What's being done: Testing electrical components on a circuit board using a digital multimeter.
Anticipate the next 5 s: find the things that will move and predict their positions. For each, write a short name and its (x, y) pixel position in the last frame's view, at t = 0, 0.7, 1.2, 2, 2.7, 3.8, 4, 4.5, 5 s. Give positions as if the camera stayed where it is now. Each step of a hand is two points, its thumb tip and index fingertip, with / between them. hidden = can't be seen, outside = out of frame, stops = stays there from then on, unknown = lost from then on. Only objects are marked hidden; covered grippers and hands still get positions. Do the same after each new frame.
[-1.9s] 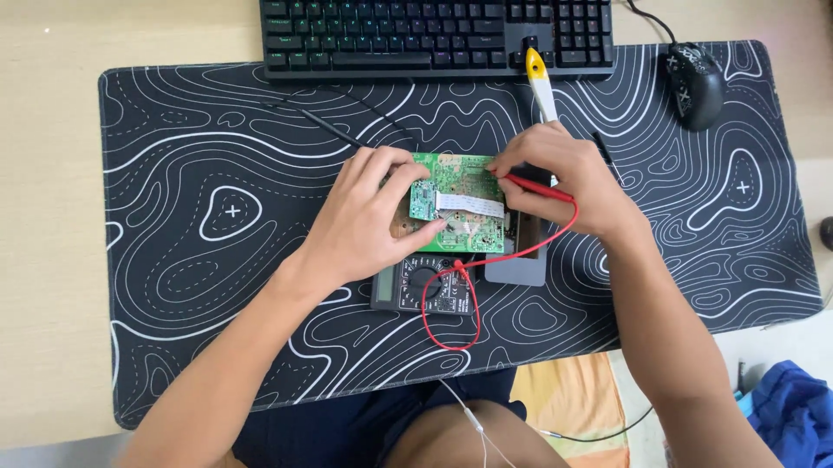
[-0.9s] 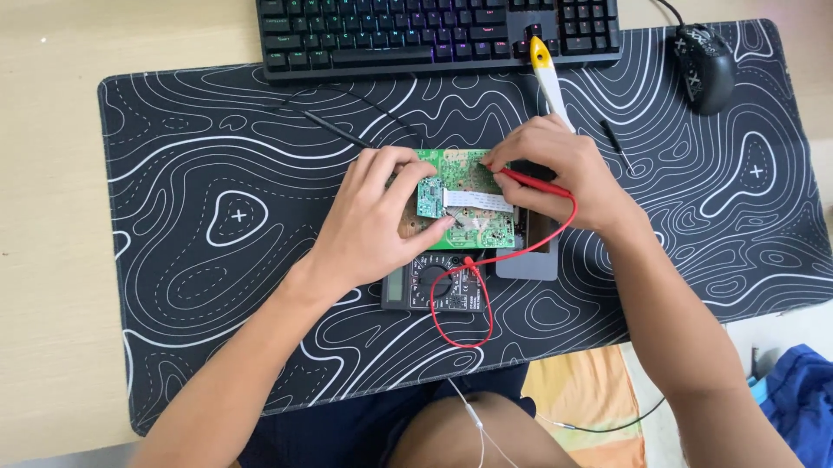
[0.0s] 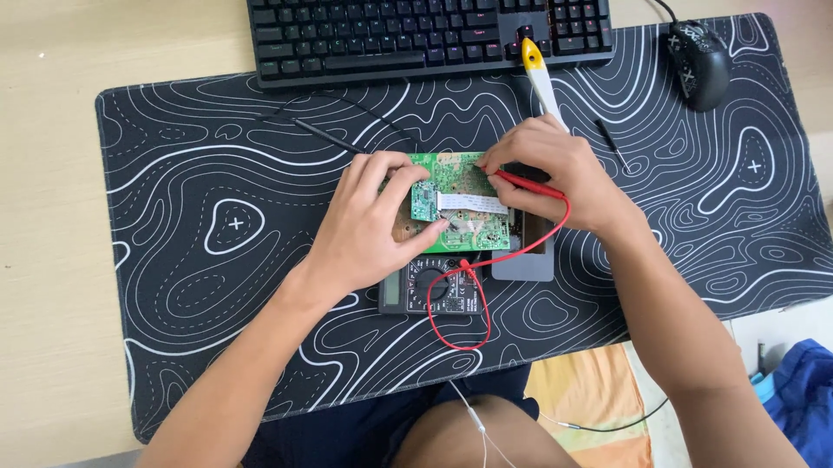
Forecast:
left hand: (438, 221)/(426, 180) (439, 222)/(425, 179) (440, 224)/(427, 176) (245, 390)/(197, 359) (420, 242)/(404, 172) (429, 222)/(425, 181) (430, 223)/(427, 180) (430, 228)/(430, 182) (438, 231)/(431, 181)
right hand: (486, 178)/(479, 174) (486, 178)/(482, 173) (488, 178)/(483, 174) (494, 188)/(486, 182) (496, 185)/(483, 177) (515, 185)/(511, 174) (515, 179)/(509, 168) (518, 180)/(510, 166) (523, 179)/(512, 167)

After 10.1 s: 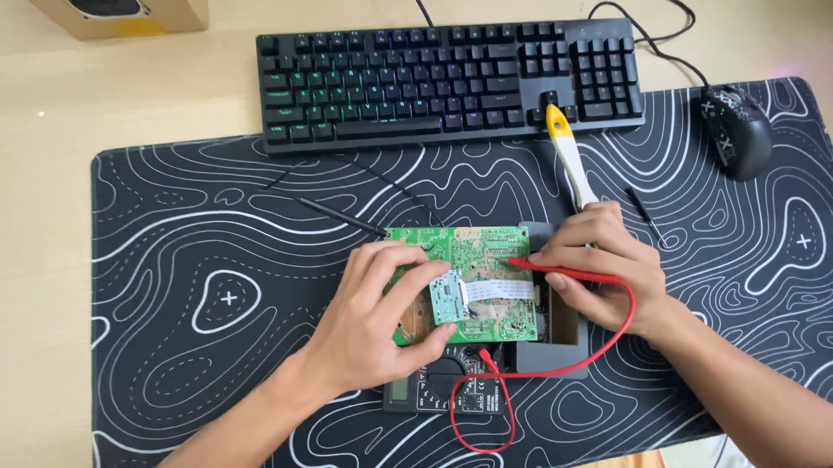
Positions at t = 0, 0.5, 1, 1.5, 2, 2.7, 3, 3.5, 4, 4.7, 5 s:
right hand: (549, 274)/(537, 260) (548, 269)/(537, 254) (542, 270)/(529, 255) (548, 269)/(534, 255) (552, 268)/(539, 255) (559, 264)/(544, 254) (559, 264)/(546, 255) (559, 263)/(547, 254) (563, 261)/(549, 253) (555, 268)/(541, 254) (549, 269)/(531, 253)

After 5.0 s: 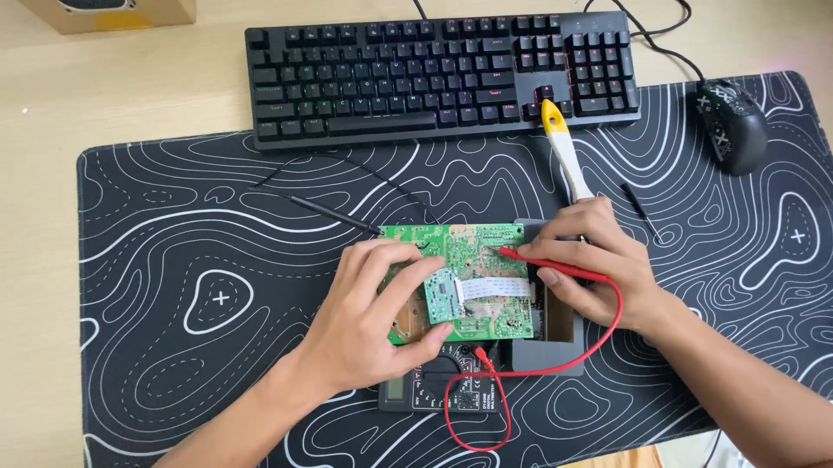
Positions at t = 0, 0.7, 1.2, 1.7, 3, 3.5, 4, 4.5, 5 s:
green circuit board with ribbon-connected module: (457, 282) (456, 283) (456, 283) (457, 283) (470, 277) (470, 273) (445, 268) (448, 267) (452, 266)
red multimeter probe: (549, 264) (552, 266) (551, 267) (560, 262) (562, 260) (559, 251) (524, 229) (532, 237) (533, 235)
right hand: (544, 268)/(525, 251) (545, 270)/(527, 253) (544, 270)/(526, 256) (553, 262)/(535, 250) (557, 265)/(535, 245) (555, 253)/(533, 235) (523, 233)/(499, 217) (531, 243)/(507, 225) (532, 242)/(509, 222)

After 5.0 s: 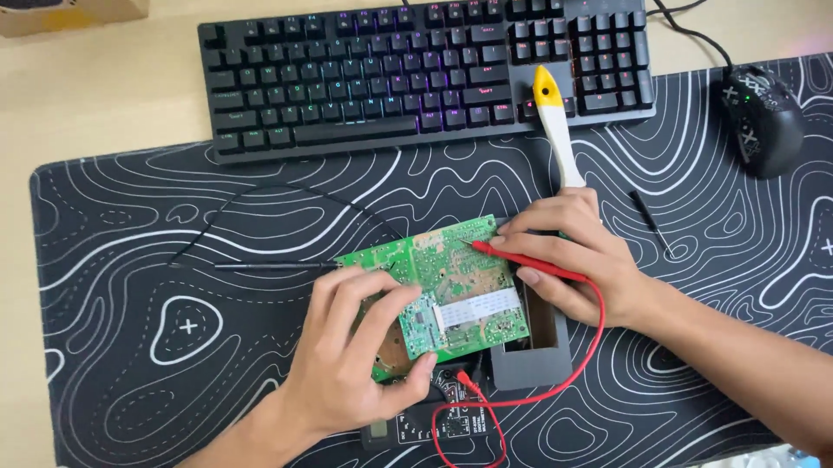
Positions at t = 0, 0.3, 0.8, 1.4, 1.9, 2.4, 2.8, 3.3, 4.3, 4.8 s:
red multimeter probe: (525, 261) (527, 260) (535, 259) (527, 272) (531, 266) (543, 265) (550, 259) (558, 257) (556, 269) (550, 265)
right hand: (524, 270)/(498, 245) (523, 268)/(502, 246) (531, 266)/(512, 247) (523, 277)/(498, 258) (526, 272)/(505, 253) (536, 269)/(515, 254) (544, 265)/(519, 250) (551, 261)/(530, 254) (546, 274)/(526, 263) (537, 271)/(517, 261)

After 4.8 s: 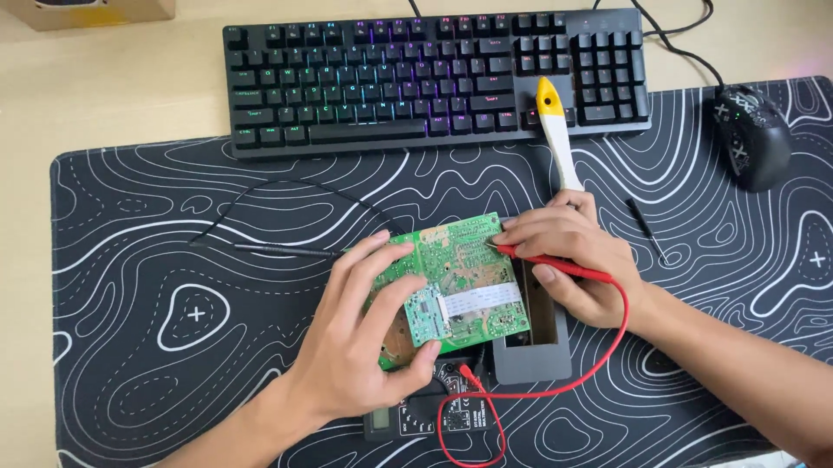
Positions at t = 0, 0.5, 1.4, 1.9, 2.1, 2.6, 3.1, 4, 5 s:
red multimeter probe: (551, 263) (548, 265) (539, 265) (540, 264) (536, 264) (531, 264) (527, 263) (531, 259) (542, 258)
right hand: (538, 268)/(520, 259) (535, 272)/(516, 260) (524, 272)/(502, 259) (525, 272)/(510, 255) (519, 273)/(503, 255) (518, 274)/(501, 256) (514, 274)/(492, 254) (518, 267)/(497, 249) (528, 262)/(504, 250)

